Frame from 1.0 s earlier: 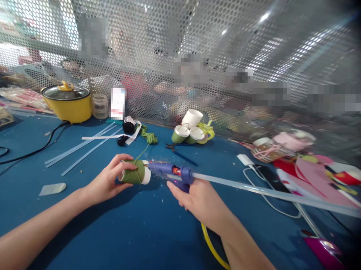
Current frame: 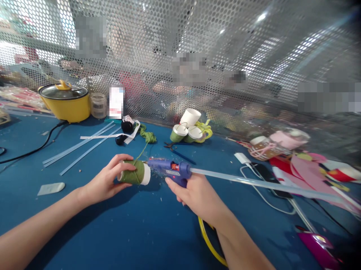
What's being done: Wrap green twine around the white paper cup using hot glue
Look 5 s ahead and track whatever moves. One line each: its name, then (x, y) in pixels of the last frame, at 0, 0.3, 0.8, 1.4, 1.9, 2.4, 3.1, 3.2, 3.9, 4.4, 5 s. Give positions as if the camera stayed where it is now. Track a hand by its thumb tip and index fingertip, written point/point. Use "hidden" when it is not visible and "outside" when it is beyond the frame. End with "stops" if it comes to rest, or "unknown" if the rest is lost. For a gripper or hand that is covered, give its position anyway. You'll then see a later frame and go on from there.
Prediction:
white paper cup wrapped in green twine: (135, 173) (134, 172) (132, 170) (133, 171) (131, 169) (130, 167) (133, 172) (134, 173) (135, 174) (135, 173) (132, 170)
blue hot glue gun: (171, 169) (171, 170) (171, 172) (170, 171) (170, 175) (168, 178) (170, 172) (170, 172) (171, 171) (171, 172) (189, 150)
left hand: (130, 179)/(135, 169) (130, 179)/(133, 166) (131, 178)/(133, 162) (131, 179)/(133, 162) (131, 177)/(130, 160) (131, 175)/(129, 158) (129, 180)/(135, 169) (129, 180)/(135, 170) (129, 182)/(135, 172) (131, 180)/(135, 169) (130, 178)/(132, 164)
right hand: (167, 177)/(170, 186) (169, 178)/(171, 188) (169, 180)/(170, 188) (168, 178)/(168, 183) (167, 182)/(169, 189) (167, 184)/(169, 191) (168, 180)/(169, 187) (168, 179)/(169, 187) (168, 179)/(169, 188) (169, 179)/(171, 186) (182, 155)/(183, 159)

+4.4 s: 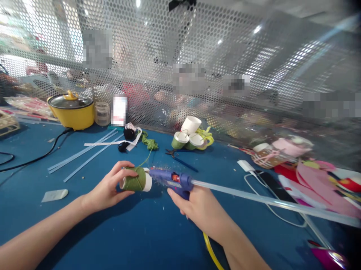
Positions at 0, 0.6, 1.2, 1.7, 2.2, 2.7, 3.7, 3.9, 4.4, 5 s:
white paper cup wrapped in green twine: (136, 180) (134, 177) (134, 175) (138, 182) (139, 186) (139, 190) (141, 188) (141, 188) (141, 185) (139, 181)
blue hot glue gun: (172, 179) (190, 158) (183, 168) (184, 174) stops
left hand: (132, 187)/(137, 176) (132, 185)/(134, 171) (131, 182)/(134, 168) (133, 190)/(138, 179) (137, 196)/(137, 170) (137, 199)/(138, 179) (137, 201)/(139, 178) (137, 199)/(140, 179) (136, 196)/(139, 178) (138, 191)/(139, 171)
right hand: (170, 186)/(173, 194) (183, 162)/(184, 167) (180, 169)/(185, 180) (147, 157)/(141, 174) (148, 156)/(148, 160) (150, 155)/(150, 161) (143, 162)/(146, 169) (142, 162)/(146, 170) (151, 155)/(150, 166) (151, 175)/(152, 182)

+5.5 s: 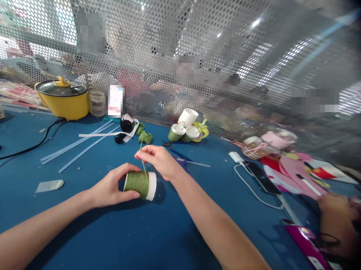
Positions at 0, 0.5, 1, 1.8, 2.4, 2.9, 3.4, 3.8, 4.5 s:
white paper cup wrapped in green twine: (140, 184) (142, 192) (142, 186) (141, 185) (139, 180) (136, 172) (132, 169) stops
blue hot glue gun: (183, 163) (183, 163) (183, 163) (183, 163) (179, 162) (179, 152) (171, 164) (174, 172) (172, 173)
green twine bundle: (145, 137) (149, 131) (147, 124) stops
left hand: (138, 193)/(141, 173) (139, 200)/(144, 178) (139, 194)/(142, 173) (138, 194)/(141, 168) (137, 189)/(139, 169) (134, 180)/(136, 162) (132, 176)/(133, 158) stops
right hand: (136, 153)/(136, 157) (151, 118)/(149, 121) (143, 138)/(150, 146) (129, 145)/(130, 158) (182, 167)/(187, 172) (180, 164)/(180, 160) (169, 176)/(168, 177) (170, 181)/(170, 183) (170, 181)/(170, 185)

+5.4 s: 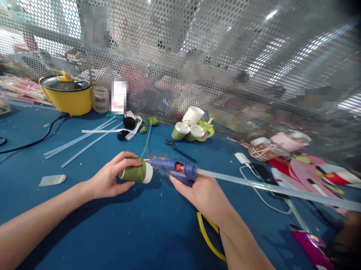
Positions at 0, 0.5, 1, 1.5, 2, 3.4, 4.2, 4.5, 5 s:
blue hot glue gun: (176, 169) (175, 169) (176, 172) (176, 174) (176, 175) (176, 172) (175, 176) (174, 179) (174, 180)
left hand: (133, 179)/(142, 165) (133, 180)/(143, 168) (132, 178)/(141, 165) (134, 176)/(140, 161) (134, 176)/(138, 158) (133, 181)/(142, 167) (131, 177)/(138, 161) (132, 175)/(134, 159) (133, 174)/(134, 158)
right hand: (173, 175)/(172, 177) (173, 176)/(171, 176) (174, 178)/(173, 182) (175, 180)/(178, 187) (177, 181)/(177, 187) (174, 177)/(173, 180) (174, 181)/(175, 185) (175, 184)/(176, 189) (175, 185)/(176, 191)

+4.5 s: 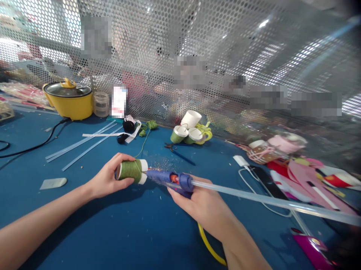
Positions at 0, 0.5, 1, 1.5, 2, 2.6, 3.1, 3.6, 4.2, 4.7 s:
white paper cup wrapped in green twine: (133, 171) (132, 170) (134, 174) (136, 177) (134, 173) (135, 176) (136, 176) (137, 185) (138, 191) (138, 189)
blue hot glue gun: (171, 180) (170, 181) (173, 177) (171, 171) (193, 158) (193, 164) (193, 170) stops
left hand: (132, 178)/(134, 162) (132, 177)/(133, 161) (131, 181)/(137, 166) (131, 184)/(140, 170) (128, 180)/(138, 169) (129, 183)/(140, 171) (133, 184)/(139, 166) (136, 188)/(140, 173) (137, 194)/(140, 178) (136, 196)/(142, 176)
right hand: (173, 186)/(174, 191) (173, 187)/(174, 193) (172, 182)/(172, 188) (170, 178)/(169, 181) (188, 161)/(189, 167) (169, 160)/(168, 169) (147, 147)/(147, 154) (155, 143)/(156, 151) (154, 142)/(154, 151) (149, 147)/(149, 156)

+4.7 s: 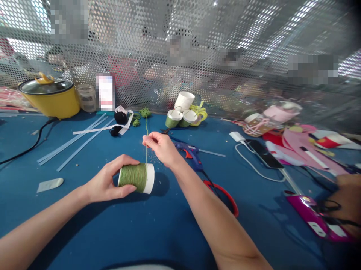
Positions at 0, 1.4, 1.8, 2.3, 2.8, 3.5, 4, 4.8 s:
white paper cup wrapped in green twine: (136, 178) (139, 174) (139, 173) (137, 166) (138, 173) (138, 175) (135, 169) (133, 162)
blue hot glue gun: (189, 152) (189, 152) (189, 152) (189, 152) (189, 152) (189, 152) (187, 150) (176, 138)
left hand: (135, 185)/(139, 165) (134, 184)/(142, 167) (134, 184)/(144, 167) (132, 175)/(138, 156) (136, 181)/(140, 160) (136, 182)/(140, 160) (135, 175)/(136, 157) (130, 170)/(135, 154)
right hand: (142, 136)/(145, 144) (137, 150)/(142, 157) (135, 152)/(141, 158) (146, 164)/(142, 155) (146, 152)/(142, 159) (125, 147)/(128, 152) (191, 155)/(200, 157) (171, 152)/(171, 153)

